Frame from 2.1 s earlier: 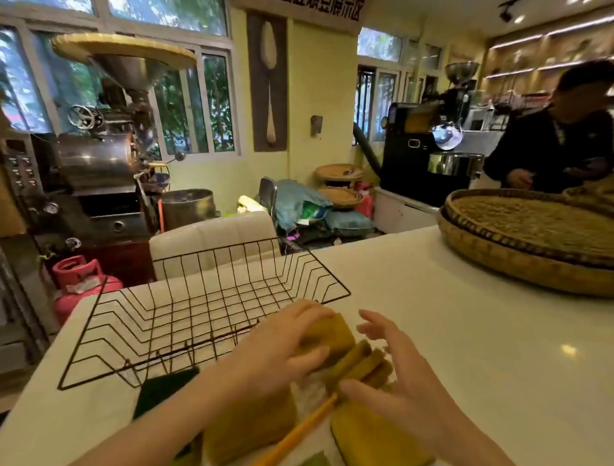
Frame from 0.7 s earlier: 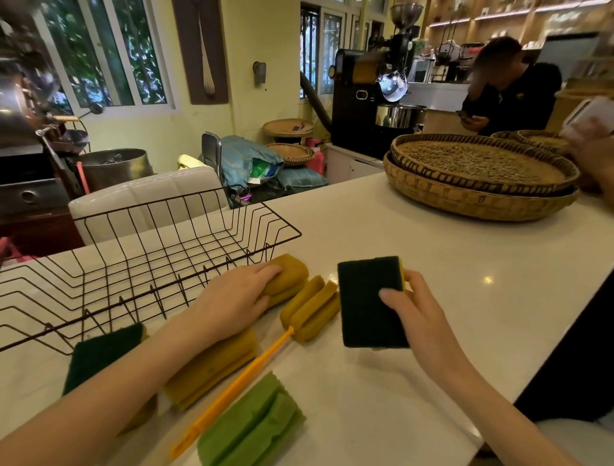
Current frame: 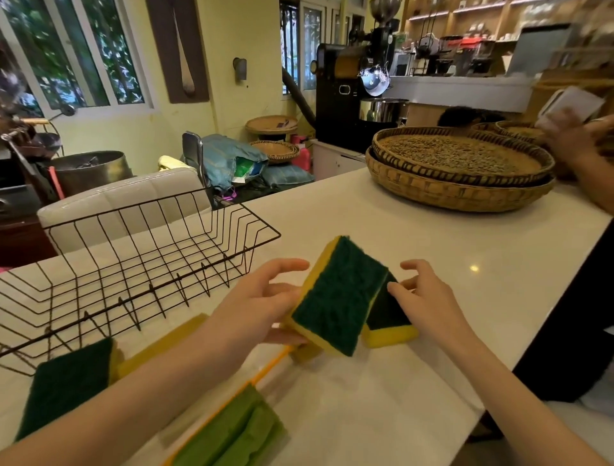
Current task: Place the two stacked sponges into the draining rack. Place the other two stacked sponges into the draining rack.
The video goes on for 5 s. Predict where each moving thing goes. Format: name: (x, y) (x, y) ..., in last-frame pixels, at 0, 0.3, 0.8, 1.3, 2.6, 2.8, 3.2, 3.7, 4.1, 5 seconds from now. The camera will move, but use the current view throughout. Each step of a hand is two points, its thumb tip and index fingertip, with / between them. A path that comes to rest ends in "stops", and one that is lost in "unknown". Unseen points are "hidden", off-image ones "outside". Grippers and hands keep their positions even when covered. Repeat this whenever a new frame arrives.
yellow sponge with dark green scouring pad: (389, 312) (384, 304) (382, 310) (383, 309) (107, 224) (107, 240) (105, 265) (101, 266) (102, 270) (101, 272)
yellow sponge with green scouring pad: (336, 296) (347, 343) (332, 344) (338, 347) (49, 264) (50, 276) (46, 285) (50, 286) (50, 289) (42, 292)
left hand: (306, 295)/(320, 266) (327, 321)/(360, 283) (292, 381)/(339, 320) (330, 392)/(355, 323) (67, 283)/(50, 238) (74, 293)/(59, 250) (64, 296)/(56, 262) (68, 293)/(68, 262) (68, 297)/(62, 269) (88, 436)/(81, 352)
right hand: (387, 278)/(395, 262) (394, 281)/(376, 264) (371, 298)/(361, 289) (387, 332)/(358, 288) (125, 248)/(92, 207) (115, 259)/(86, 226) (108, 284)/(78, 258) (101, 283)/(80, 255) (100, 288)/(83, 258) (111, 371)/(94, 334)

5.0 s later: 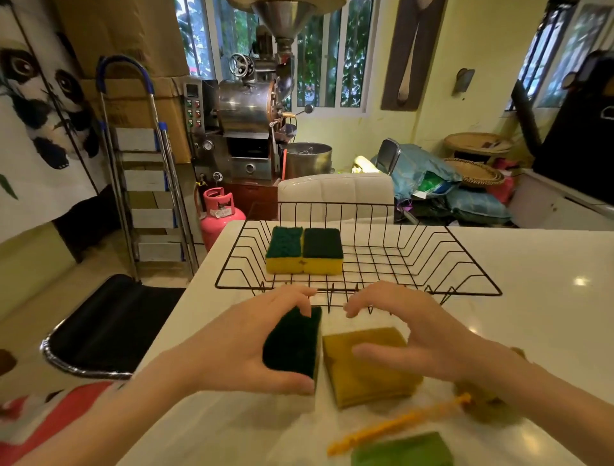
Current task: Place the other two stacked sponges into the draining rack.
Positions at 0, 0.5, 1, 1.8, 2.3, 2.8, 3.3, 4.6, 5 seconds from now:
yellow sponge with green scouring pad: (293, 346) (296, 347) (295, 351) (292, 353) (309, 350) (377, 229) (371, 250) (360, 248) (360, 248)
yellow sponge with green scouring pad: (369, 365) (354, 363) (370, 337) (365, 363) (376, 348) (429, 235) (404, 221) (395, 252) (396, 252)
left hand: (316, 390)/(325, 321) (302, 398)/(316, 341) (309, 396)/(317, 336) (307, 392)/(312, 341) (322, 383)/(331, 336) (388, 250)/(398, 210) (379, 262)/(382, 231) (342, 260)/(356, 222) (323, 258)/(340, 229)
right hand: (346, 351)/(334, 310) (352, 404)/(329, 335) (362, 319)/(361, 319) (360, 375)/(352, 351) (396, 384)/(376, 339) (440, 261)/(434, 220) (406, 242)/(410, 209) (391, 268)/(380, 235) (375, 258)/(367, 241)

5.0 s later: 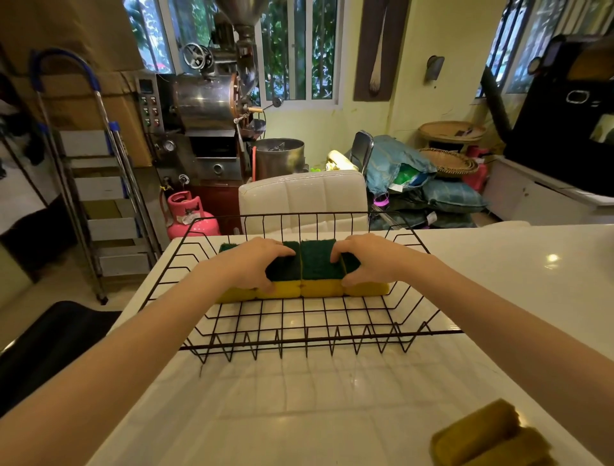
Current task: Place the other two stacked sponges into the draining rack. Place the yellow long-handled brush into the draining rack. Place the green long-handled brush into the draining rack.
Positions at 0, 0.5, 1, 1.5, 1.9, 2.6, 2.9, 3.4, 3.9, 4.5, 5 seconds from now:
yellow long-handled sponge brush: (482, 440) (482, 440) (482, 440) (482, 440) (420, 457) (373, 306) (339, 277) (327, 298) (329, 303) (318, 312) (318, 312)
left hand: (277, 284)/(298, 247) (278, 290)/(299, 248) (430, 454)/(440, 355) outside outside (313, 324)/(325, 304) (280, 279)/(293, 262) (273, 298)/(288, 299) (278, 314)/(290, 308) (311, 341)/(326, 323) outside
right hand: (339, 280)/(329, 259) (337, 288)/(328, 258) (416, 321)/(404, 268) outside/(436, 424) outside/(457, 423) (424, 335)/(416, 273) (376, 299)/(369, 249) (370, 306)/(363, 292) (366, 310)/(362, 296) (362, 327)/(341, 279) outside

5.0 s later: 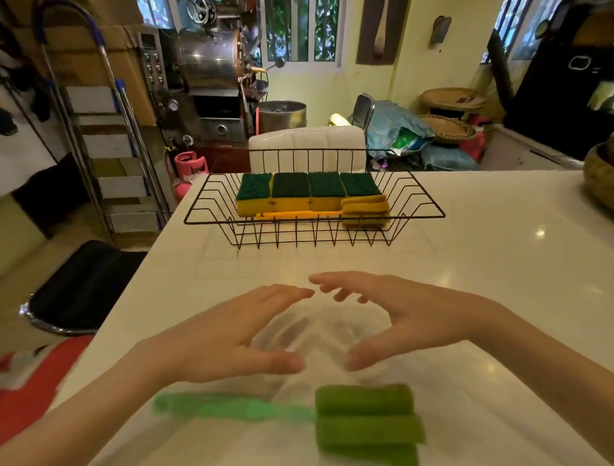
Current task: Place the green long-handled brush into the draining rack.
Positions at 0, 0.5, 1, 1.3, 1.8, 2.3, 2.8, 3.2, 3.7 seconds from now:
green long-handled sponge brush: (309, 414) (310, 421) (320, 328) (325, 250) (314, 138) (292, 118) (304, 170) (305, 197) (300, 222)
left hand: (310, 364)/(327, 288) (296, 438)/(305, 403) (308, 336)/(308, 329) (309, 255)/(316, 252) (309, 153)/(319, 155) (310, 125)/(315, 118) (299, 160)/(311, 119) (282, 202)/(293, 172) (273, 221)/(284, 203)
right hand: (338, 360)/(302, 274) (338, 459)/(303, 394) (348, 339)/(320, 312) (350, 253)/(333, 225) (396, 106)/(357, 112) (324, 164)/(307, 164) (349, 171)/(338, 173) (349, 188)/(338, 184) (336, 194)/(334, 217)

